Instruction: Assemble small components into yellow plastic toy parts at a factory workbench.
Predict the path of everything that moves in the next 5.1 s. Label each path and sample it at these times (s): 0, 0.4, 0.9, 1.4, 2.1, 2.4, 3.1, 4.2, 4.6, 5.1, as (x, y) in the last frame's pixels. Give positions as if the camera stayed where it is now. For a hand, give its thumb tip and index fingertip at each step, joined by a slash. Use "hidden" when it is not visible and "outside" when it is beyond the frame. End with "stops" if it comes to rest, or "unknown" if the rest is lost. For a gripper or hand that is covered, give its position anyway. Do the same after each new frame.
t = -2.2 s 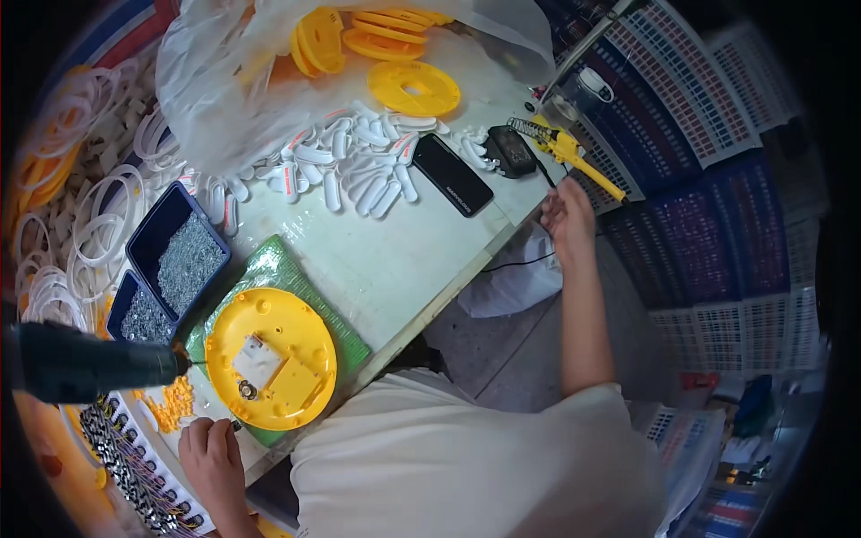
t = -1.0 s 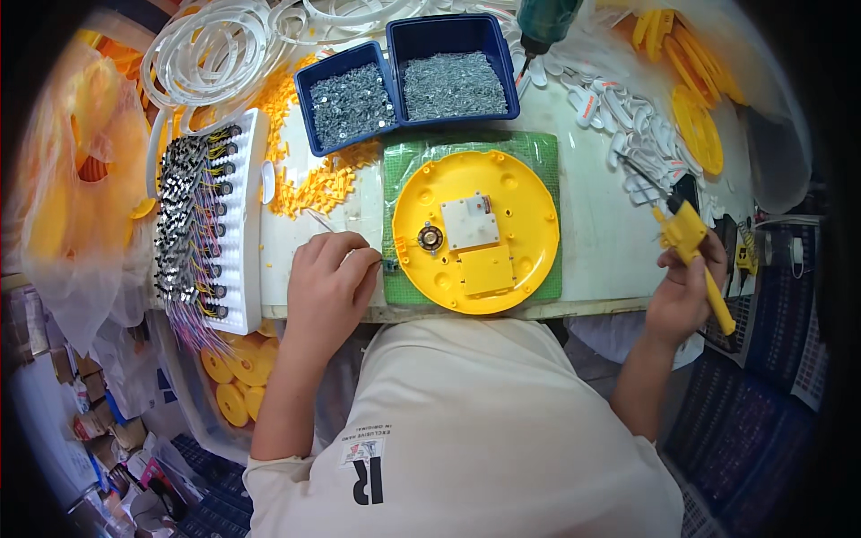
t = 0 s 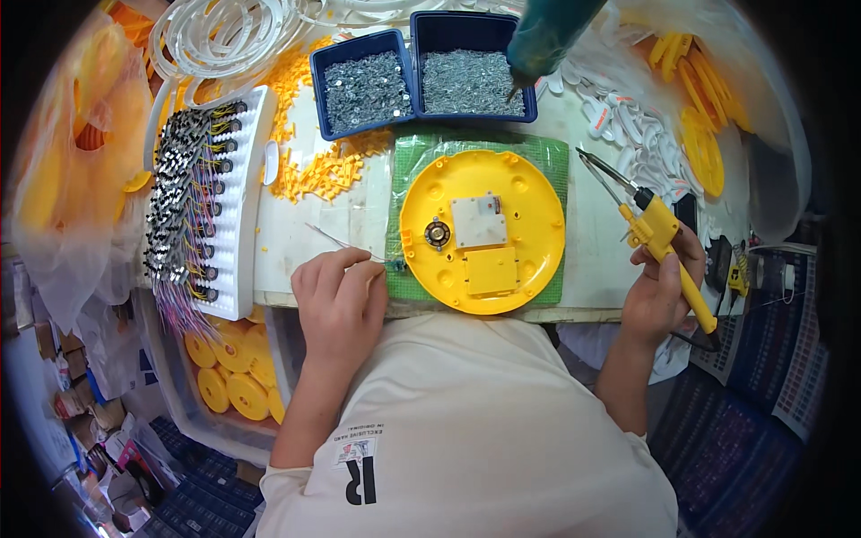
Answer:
yellow soldering gun: (655, 226) (653, 228) (652, 223) (650, 229) (653, 227) (655, 229) (653, 227) (626, 244) (619, 249) (579, 271)
yellow round toy base with white gearbox: (482, 233) (482, 233) (482, 233) (482, 233) (482, 233) (482, 233) (482, 233) (481, 234) (478, 209) (480, 198)
left hand: (375, 279)/(378, 265) (384, 271)/(387, 261) (380, 283)/(378, 277) (371, 282)/(379, 264) (361, 284)/(357, 273) (361, 287)/(357, 268) (367, 293)/(366, 277) (458, 321)/(466, 310) (445, 288)/(456, 284) (432, 224)/(435, 217)
right hand: (673, 256)/(676, 221) (670, 256)/(673, 221) (670, 251)/(673, 216) (670, 256)/(672, 218) (677, 255)/(679, 216) (678, 256)/(680, 217) (677, 254)/(678, 215) (643, 273)/(650, 228) (635, 275)/(643, 241) (599, 296)/(612, 255)

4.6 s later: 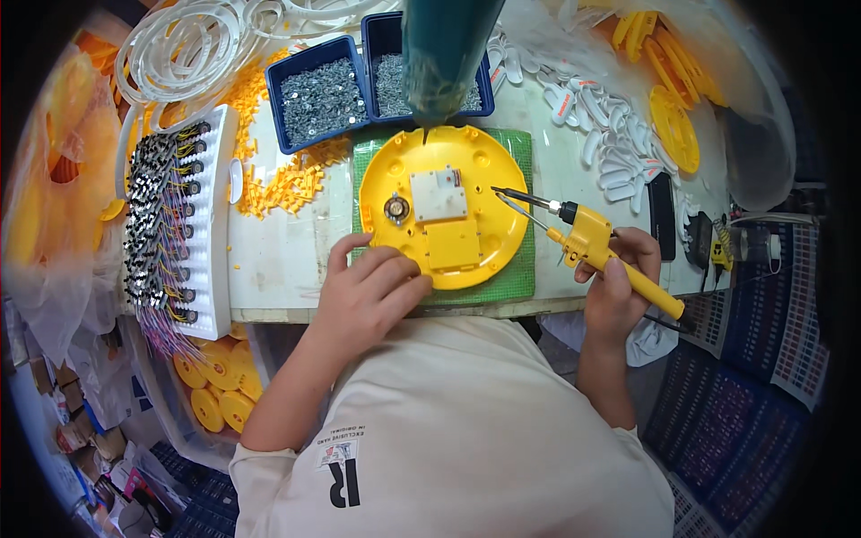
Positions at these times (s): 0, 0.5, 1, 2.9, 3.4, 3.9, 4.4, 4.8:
yellow soldering gun: (589, 235) (548, 261) (514, 257) (505, 264) (504, 264) (511, 259) (571, 252) (596, 252)
left hand: (415, 290)/(425, 285) (395, 228)/(396, 220) (409, 235)/(408, 229) (409, 232)/(406, 228) (404, 232)/(402, 226) (350, 267)/(343, 251) (282, 274)/(278, 266) (264, 251)/(258, 245)
right hand: (608, 261)/(615, 225) (572, 286)/(582, 242) (527, 285)/(543, 250) (518, 302)/(535, 257) (517, 300)/(536, 257) (521, 292)/(540, 254) (585, 284)/(599, 249) (613, 279)/(626, 251)

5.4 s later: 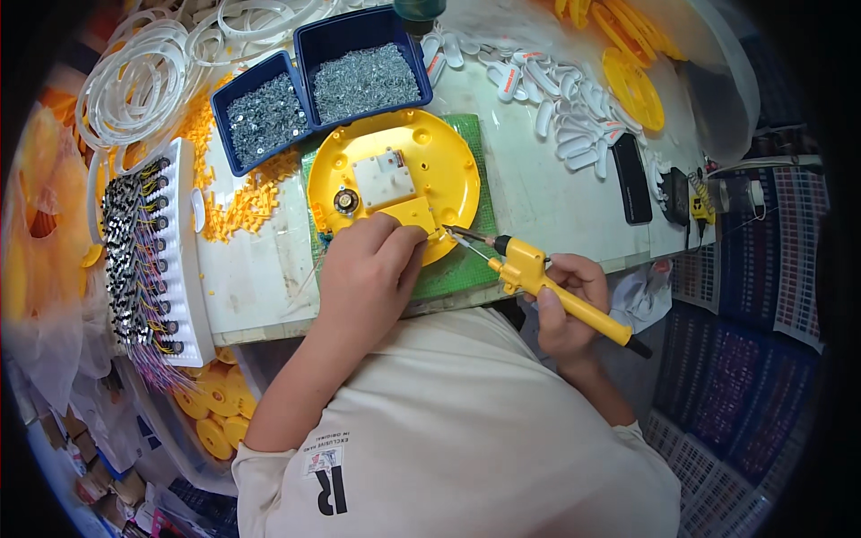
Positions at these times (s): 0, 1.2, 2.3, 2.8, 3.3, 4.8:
yellow soldering gun: (523, 265) (518, 270) (498, 130) (500, 175) (484, 190) (497, 226)
yellow round toy base with white gearbox: (393, 190) (393, 190) (398, 197) (395, 242) stops
small green switch board with wires: (324, 239) hidden (326, 243) (316, 278) hidden hidden
left hand: (413, 249)/(415, 240) (422, 243)/(419, 236) (296, 279)/(291, 261) (209, 251)/(215, 250) (434, 269)/(431, 258) (385, 226)/(373, 229)
right hand: (541, 290)/(554, 256) (537, 300)/(550, 264) (480, 195)/(487, 141) (484, 236)/(494, 190) (466, 256)/(479, 213) (535, 236)/(515, 214)

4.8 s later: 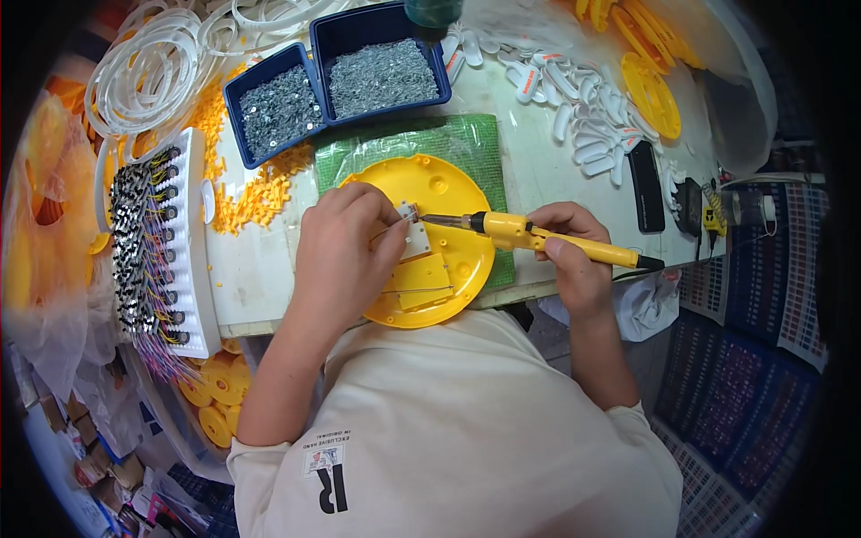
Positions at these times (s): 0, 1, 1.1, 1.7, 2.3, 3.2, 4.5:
yellow soldering gun: (510, 230) (516, 226) (516, 226) (504, 225) (506, 225) (513, 224) (720, 233)
left hand: (397, 225)/(385, 228) (396, 227)/(384, 227) (397, 227)/(384, 227) (388, 218)/(383, 214) (397, 217)/(389, 213) (396, 216)/(389, 216) (262, 246)/(265, 228)
right hand: (548, 242)/(529, 218) (554, 242)/(536, 216) (555, 241)/(535, 215) (544, 242)/(525, 217) (544, 242)/(526, 217) (552, 242)/(534, 214) (720, 251)/(719, 243)

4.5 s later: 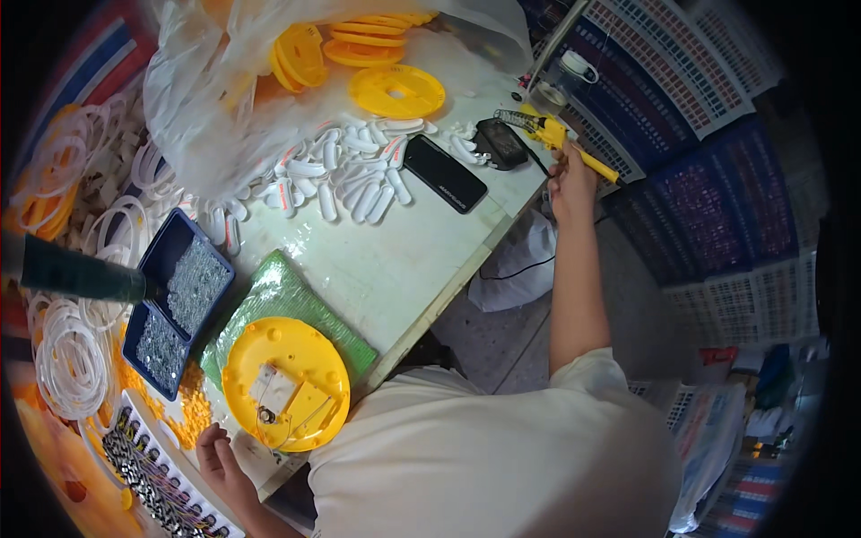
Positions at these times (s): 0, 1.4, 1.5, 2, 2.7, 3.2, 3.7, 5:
small green switch board with wires: hidden (266, 439) (265, 438) (256, 426) (257, 423) (265, 426) (260, 421) hidden
left hand: (220, 438)/(214, 425) (214, 419)/(206, 419) (213, 419)/(206, 420) (258, 429)/(255, 417) (266, 429)/(256, 420) (274, 431)/(260, 421) (266, 420)/(253, 408) (286, 427)/(258, 399)
right hand: (566, 146)/(561, 140) (281, 439)/(258, 434) (279, 438)/(256, 433) (270, 426)/(245, 419) (275, 426)/(245, 421) (280, 428)/(256, 421) (276, 422)/(248, 412) (253, 202)/(261, 188)

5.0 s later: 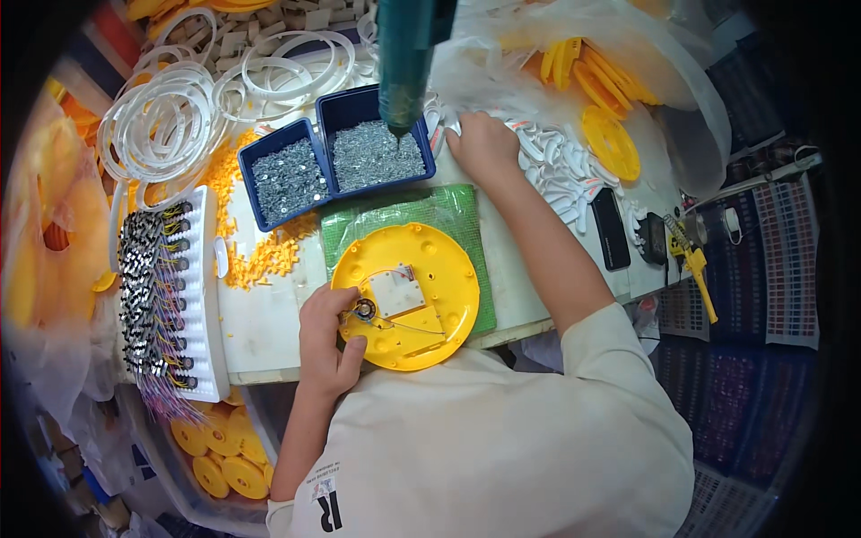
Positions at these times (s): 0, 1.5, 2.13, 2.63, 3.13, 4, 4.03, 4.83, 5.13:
small white curved plastic insert: (453, 128) (373, 228) (378, 229) stops
yellow round cover with center hole: (609, 143) (609, 143) (609, 143) (616, 141) (625, 105) (319, 321) (307, 319) (256, 359) (276, 319)
translucent white plastic ring: hidden hidden hidden hidden hidden hidden hidden (288, 17) (615, 73)
left hand: (365, 335)/(351, 293) (376, 333)/(357, 292) (372, 332)/(356, 292) (354, 331)/(344, 295) (326, 327)/(314, 289) (250, 371)/(283, 307) (241, 373)/(268, 312) (224, 422)/(227, 368) (207, 371)/(239, 310)
right hand: (452, 134)/(463, 128) (397, 231)/(385, 220) (406, 228)/(398, 216) (579, 152)/(579, 143) (630, 146)/(632, 146) (632, 207)/(627, 198) (611, 127)/(610, 115) (328, 40)/(329, 23) (666, 96)/(658, 81)

